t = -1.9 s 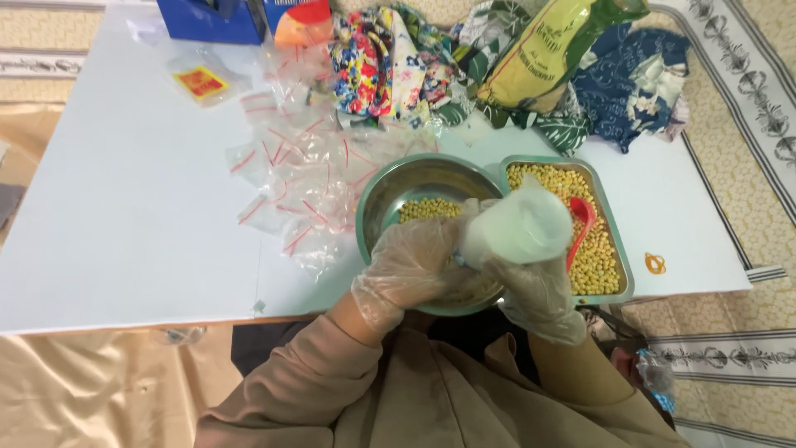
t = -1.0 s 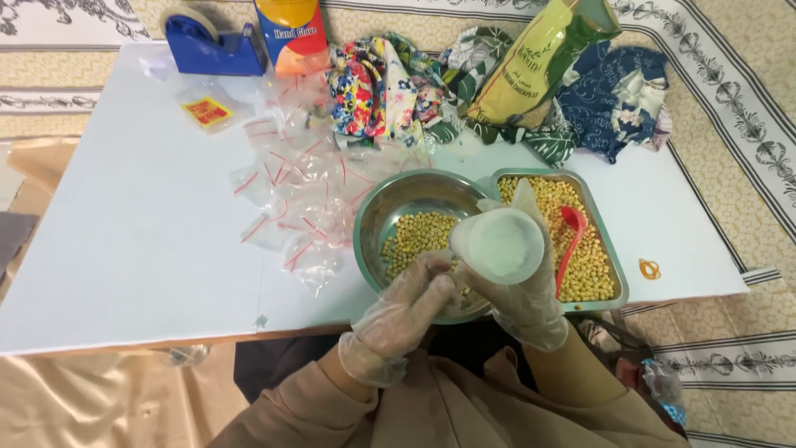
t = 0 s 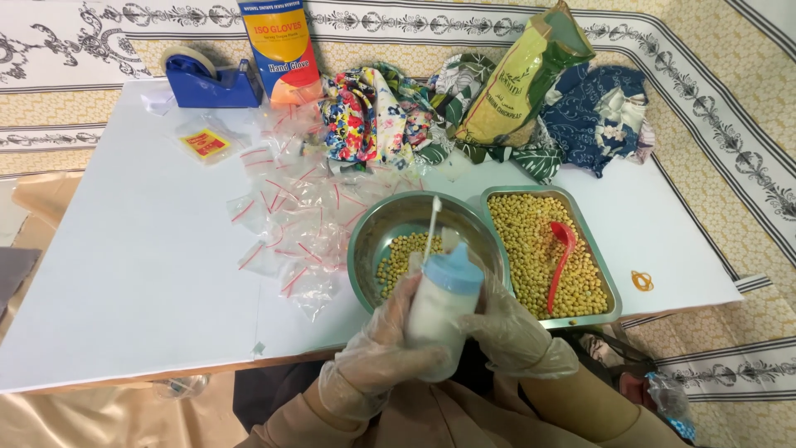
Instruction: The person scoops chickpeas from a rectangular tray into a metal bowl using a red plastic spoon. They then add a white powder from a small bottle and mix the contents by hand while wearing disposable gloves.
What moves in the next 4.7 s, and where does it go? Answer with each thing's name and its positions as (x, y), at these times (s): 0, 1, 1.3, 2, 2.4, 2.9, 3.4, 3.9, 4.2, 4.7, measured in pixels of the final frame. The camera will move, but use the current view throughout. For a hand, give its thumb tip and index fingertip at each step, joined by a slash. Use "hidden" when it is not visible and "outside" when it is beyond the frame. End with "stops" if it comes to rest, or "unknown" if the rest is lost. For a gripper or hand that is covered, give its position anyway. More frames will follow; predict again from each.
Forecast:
white powder bottle with blue cap: (443, 311) (458, 177) (455, 182) (451, 187) (458, 186) (437, 153) stops
small batch of yellow chickpeas: (405, 258) (405, 258) (405, 258) (405, 258) (405, 258) (405, 258) (425, 272) (420, 268) (407, 274) (399, 278)
left hand: (442, 350)/(438, 265) (477, 408)/(492, 352) (488, 413)/(495, 359) (487, 266)/(471, 207) (481, 198)/(442, 164) (449, 287)/(442, 223) (417, 319)/(415, 254) (436, 276)/(411, 245) (415, 281)/(403, 217) (404, 282)/(394, 260)
right hand: (455, 318)/(441, 241) (443, 181)/(466, 138) (434, 181)/(466, 151) (422, 193)/(453, 159) (432, 195)/(464, 163) (448, 268)/(435, 225) (449, 320)/(414, 250) (422, 286)/(404, 258) (411, 290)/(395, 222) (419, 279)/(405, 265)

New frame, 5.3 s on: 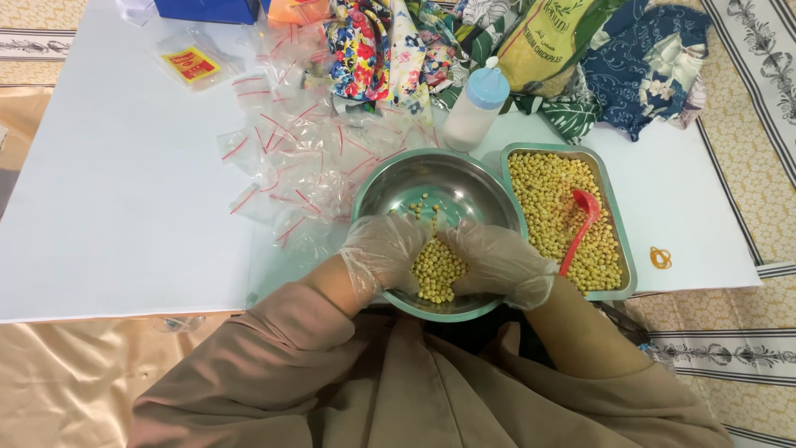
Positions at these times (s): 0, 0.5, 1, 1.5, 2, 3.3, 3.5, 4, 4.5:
small batch of yellow chickpeas: (437, 269) (436, 273) (435, 241) (448, 248) (448, 256) (466, 259) (464, 255) (459, 249) (466, 226)
left hand: (419, 292)/(415, 247) (414, 266)/(413, 243) (410, 283)/(415, 260) (417, 300)/(438, 215) (432, 268)/(427, 242) (448, 283)/(438, 236) (434, 283)/(433, 232) (461, 253)/(440, 225) (454, 268)/(439, 256)
right hand: (453, 295)/(428, 219) (444, 268)/(425, 242) (435, 296)/(426, 290) (454, 289)/(450, 198) (472, 265)/(441, 244) (472, 279)/(452, 235) (488, 285)/(461, 220) (459, 258)/(439, 227) (480, 260)/(449, 259)

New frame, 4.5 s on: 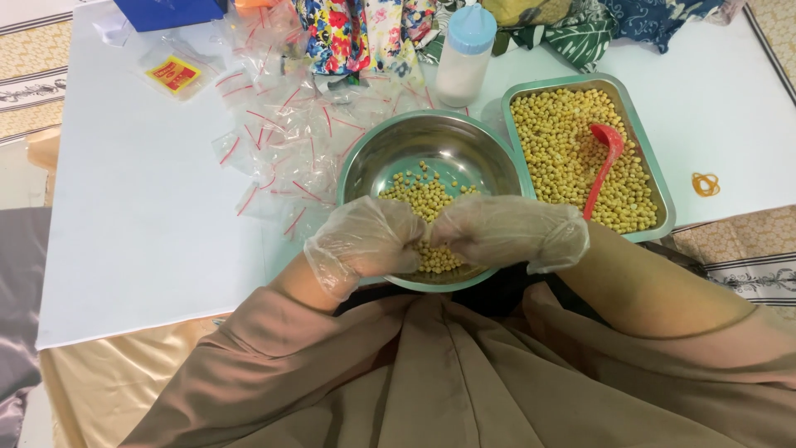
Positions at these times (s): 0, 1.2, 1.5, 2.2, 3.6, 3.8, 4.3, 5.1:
small batch of yellow chickpeas: (428, 214) (429, 225) (430, 223) (423, 231) (426, 241) (426, 242) (420, 215) (424, 220)
left hand: (427, 258)/(413, 246) (428, 228)/(420, 173) (441, 213)/(421, 163) (421, 228)/(399, 160) (423, 240)/(410, 209) (433, 232)/(420, 204) (418, 283)/(404, 282) (392, 247)/(395, 195)
right hand: (454, 245)/(424, 248) (435, 232)/(418, 178) (421, 215)/(403, 177) (418, 236)/(408, 171) (441, 244)/(414, 204) (432, 244)/(401, 211) (451, 268)/(447, 270) (450, 238)/(428, 161)

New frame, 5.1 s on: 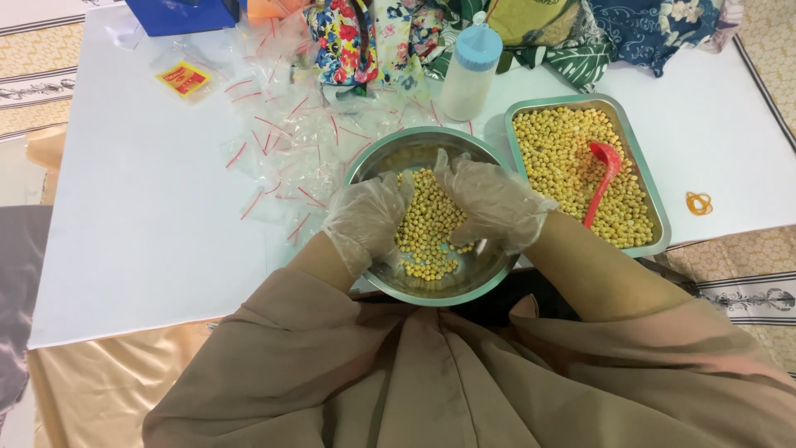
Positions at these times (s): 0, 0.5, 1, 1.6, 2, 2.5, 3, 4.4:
small batch of yellow chickpeas: (429, 224) (428, 237) (428, 234) (426, 239) (428, 237) (424, 198) (428, 219) (426, 233)
left hand: (397, 250)/(402, 199) (416, 234)/(416, 191) (414, 230)/(414, 159) (429, 223)/(404, 187) (415, 261)/(398, 238) (420, 269)/(402, 249) (388, 224)/(394, 202) (426, 213)/(408, 182)
right hand: (454, 243)/(434, 168) (437, 235)/(413, 205) (429, 225)/(405, 182) (437, 220)/(427, 204) (468, 241)/(420, 239) (446, 256)/(447, 241) (446, 252)/(441, 173) (419, 215)/(419, 197)

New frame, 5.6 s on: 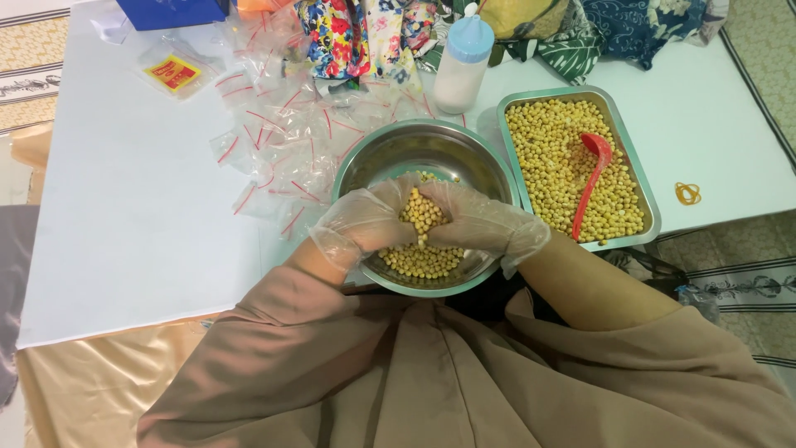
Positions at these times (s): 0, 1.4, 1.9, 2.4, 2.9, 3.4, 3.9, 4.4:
left hand: (425, 235)/(417, 189) (415, 247)/(408, 198) (423, 225)/(405, 155) (419, 237)/(403, 200) (413, 267)/(406, 225) (412, 250)/(406, 211) (430, 234)/(425, 178) (411, 284)/(396, 274)
right hand: (415, 244)/(393, 196) (445, 247)/(424, 187) (427, 218)/(404, 165) (423, 233)/(418, 196) (448, 252)/(413, 210) (443, 245)/(435, 204) (425, 237)/(388, 183) (442, 278)/(435, 279)

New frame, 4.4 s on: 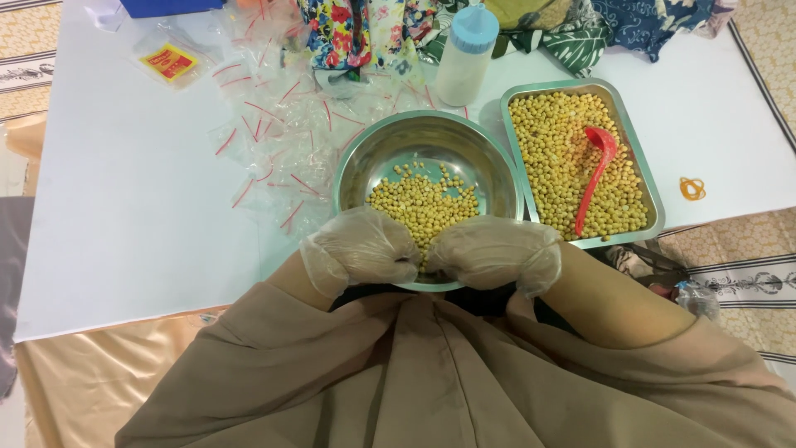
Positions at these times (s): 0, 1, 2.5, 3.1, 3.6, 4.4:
small batch of yellow chickpeas: (422, 212) (428, 220) (430, 235) (423, 245) (419, 202) (421, 224)
left hand: (414, 275)/(398, 264) (434, 224)/(424, 176) (411, 269)/(405, 211) (415, 247)/(421, 199) (410, 267)/(392, 255) (411, 233)/(410, 194)
right hand: (445, 269)/(437, 270) (432, 216)/(406, 163) (456, 263)/(442, 197) (433, 247)/(412, 224) (437, 258)/(433, 246) (432, 239)/(408, 201)

